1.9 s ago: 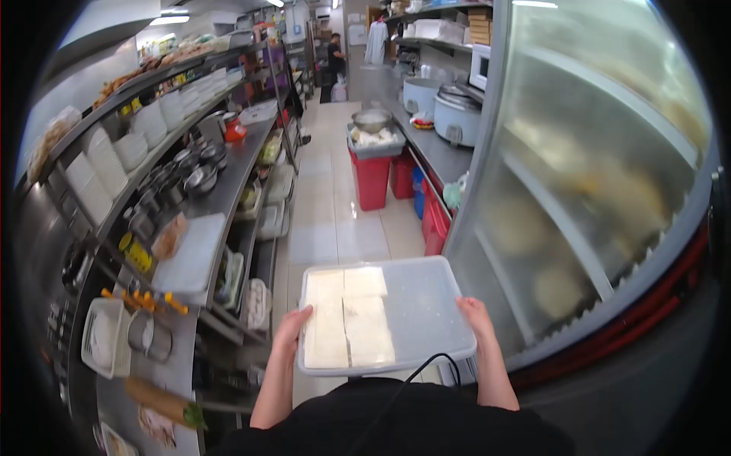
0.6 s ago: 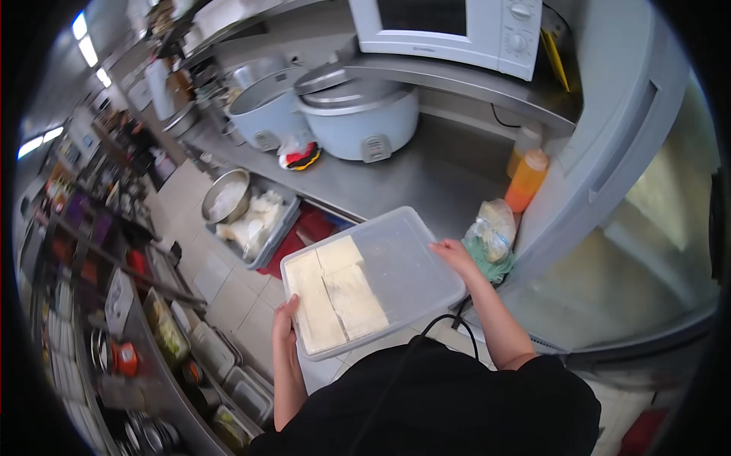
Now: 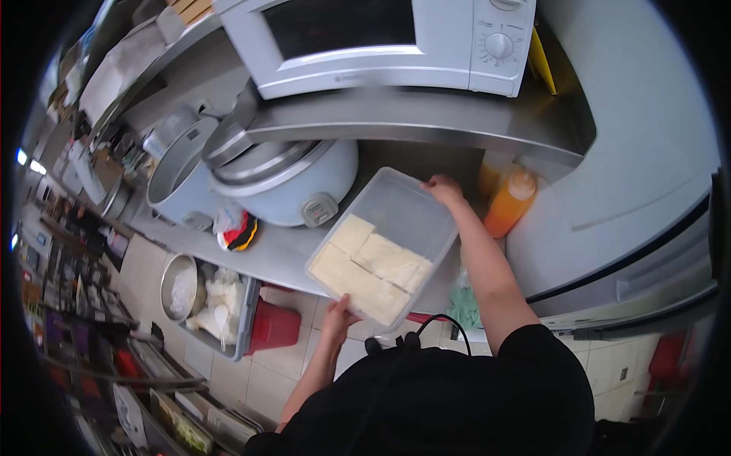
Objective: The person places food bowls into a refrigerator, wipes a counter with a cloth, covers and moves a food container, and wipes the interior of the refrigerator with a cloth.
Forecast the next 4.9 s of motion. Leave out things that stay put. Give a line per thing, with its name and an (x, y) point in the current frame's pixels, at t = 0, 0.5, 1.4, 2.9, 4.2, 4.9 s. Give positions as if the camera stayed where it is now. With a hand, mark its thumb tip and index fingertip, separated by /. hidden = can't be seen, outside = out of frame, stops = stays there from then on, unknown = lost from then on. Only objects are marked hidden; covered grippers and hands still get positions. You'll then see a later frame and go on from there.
clear lidded plastic food container: (384, 247) (409, 166) (415, 152) hidden hidden hidden
left hand: (345, 294)/(351, 293) (380, 181)/(387, 188) (372, 183)/(365, 174) (533, 382)/(539, 369) (572, 435)/(571, 430) (566, 448)/(562, 442)
right hand: (422, 186)/(432, 188) (447, 184)/(455, 180) (399, 152)/(396, 159) outside unknown

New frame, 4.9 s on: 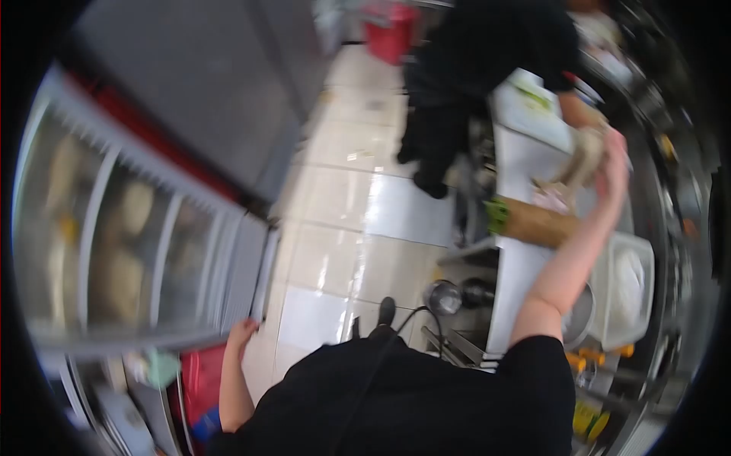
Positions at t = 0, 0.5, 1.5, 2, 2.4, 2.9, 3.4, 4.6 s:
beige wiping cloth: (583, 160) (277, 342) (275, 390) (332, 286) (335, 269) (237, 269) (219, 266) (222, 319)
glass refrigerator door: (126, 234) (123, 291) (220, 220) stops
left hand: (256, 324)/(254, 325) (97, 392)/(95, 397) (136, 455)/(138, 452) (139, 425)/(143, 422) (163, 378)/(166, 379) (206, 351)/(209, 354) (216, 334)/(216, 337) (204, 315)/(203, 316)
right hand: (609, 133)/(603, 126) (309, 341)/(282, 313) (272, 385)/(265, 379) (330, 253)/(326, 247) (334, 255)/(327, 251) (234, 258)/(240, 262) (216, 253)/(217, 257) (210, 323)/(208, 322)

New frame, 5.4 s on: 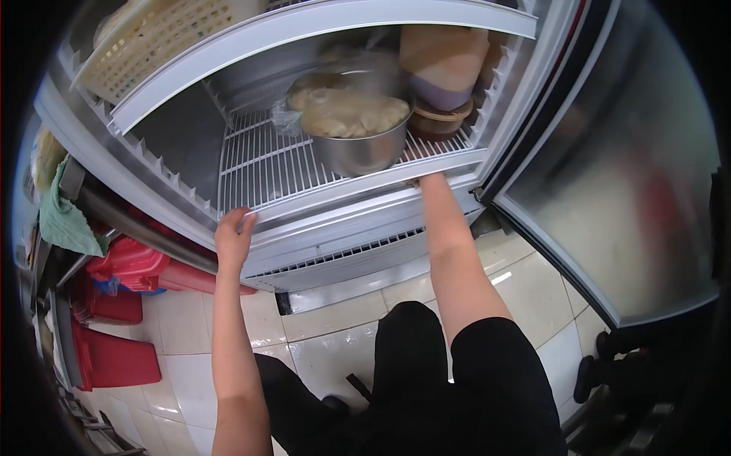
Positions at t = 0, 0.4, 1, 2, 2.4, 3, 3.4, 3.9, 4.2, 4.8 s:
beige wiping cloth: (412, 182) (430, 187) (367, 217) (382, 196) (426, 179) (427, 198) (407, 206) (327, 304) (323, 330) (326, 337)
right hand: (407, 139)/(412, 127) (432, 154)/(439, 139) (312, 222)/(316, 210) (369, 153)/(372, 141) (434, 140)/(440, 126) (440, 179)/(447, 168) (368, 202)/(375, 193) (334, 287)/(336, 279) (323, 314)/(317, 310) (335, 313)/(330, 324)

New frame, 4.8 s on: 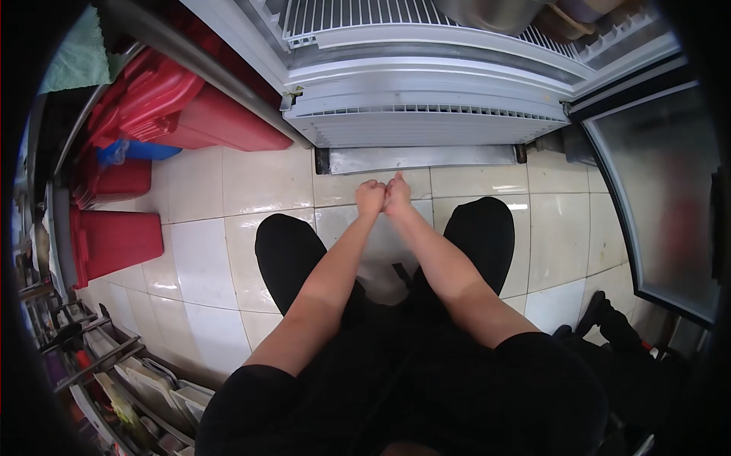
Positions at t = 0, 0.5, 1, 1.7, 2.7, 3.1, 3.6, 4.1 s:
beige wiping cloth: (384, 194) (345, 182) (357, 169) (365, 175) (361, 67) (494, 56) (398, 6) (551, 60)
left hand: (377, 184)/(378, 190) (337, 176)/(336, 170) (341, 168)/(335, 157) (359, 163)/(361, 149) (286, 64)/(273, 47) (330, 10)/outside (350, 3)/(345, 3) (350, 2)/(343, 2)
right hand: (399, 168)/(391, 180) (396, 173)/(400, 172) (382, 176)/(388, 168) (387, 163)/(392, 160) (305, 73)/(314, 60) (455, 44)/(462, 42) (408, 17)/(403, 7) (541, 31)/(542, 20)

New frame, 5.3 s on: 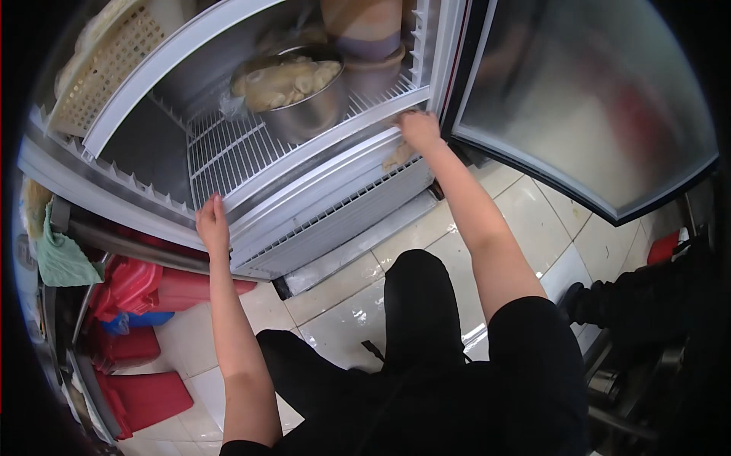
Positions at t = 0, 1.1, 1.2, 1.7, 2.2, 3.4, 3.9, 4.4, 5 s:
beige wiping cloth: (400, 154) hidden hidden (384, 124) (372, 131) hidden (320, 300) (297, 306) (281, 308)
left hand: (217, 199)/(217, 196) (223, 183)/(223, 182) (223, 184)/(224, 182) (216, 197)/(217, 194) (213, 200)/(212, 197) (281, 296)/(296, 288) (309, 297)/(310, 296) (286, 302)/(287, 305) (250, 298)/(252, 300)
right hand: (404, 125)/(405, 124) (323, 117)/(319, 105) (343, 107)/(341, 94) (381, 98)/(384, 80) (377, 116)/(383, 99) (281, 311)/(274, 305) (322, 286)/(318, 288) (298, 290)/(300, 291) (299, 295)/(300, 286)

